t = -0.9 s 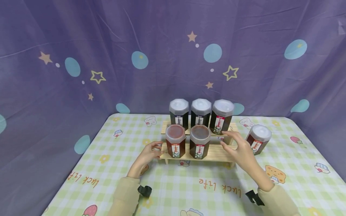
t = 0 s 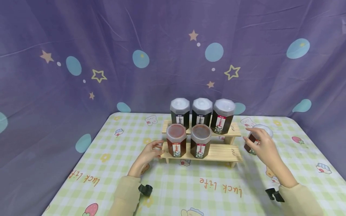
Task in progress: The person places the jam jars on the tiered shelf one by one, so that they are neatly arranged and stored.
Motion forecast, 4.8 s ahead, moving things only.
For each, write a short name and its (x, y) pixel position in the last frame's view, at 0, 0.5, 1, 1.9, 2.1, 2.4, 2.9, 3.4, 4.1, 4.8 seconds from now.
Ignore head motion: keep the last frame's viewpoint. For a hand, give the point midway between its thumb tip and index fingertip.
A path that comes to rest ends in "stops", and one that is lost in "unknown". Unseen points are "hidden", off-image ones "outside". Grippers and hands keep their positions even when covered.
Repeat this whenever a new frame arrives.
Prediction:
right hand: (241, 134) (248, 133) (253, 131) (254, 130) (254, 130) (254, 130) (254, 131) (254, 132) (255, 133) (256, 133)

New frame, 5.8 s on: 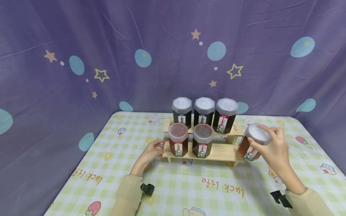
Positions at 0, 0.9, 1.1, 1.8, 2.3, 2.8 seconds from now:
red jam jar with white lid: (254, 142) (236, 142) (234, 142) (227, 142) (224, 143) (223, 143)
right hand: (250, 133) (232, 133) (229, 133) (221, 134) (218, 134) (217, 135)

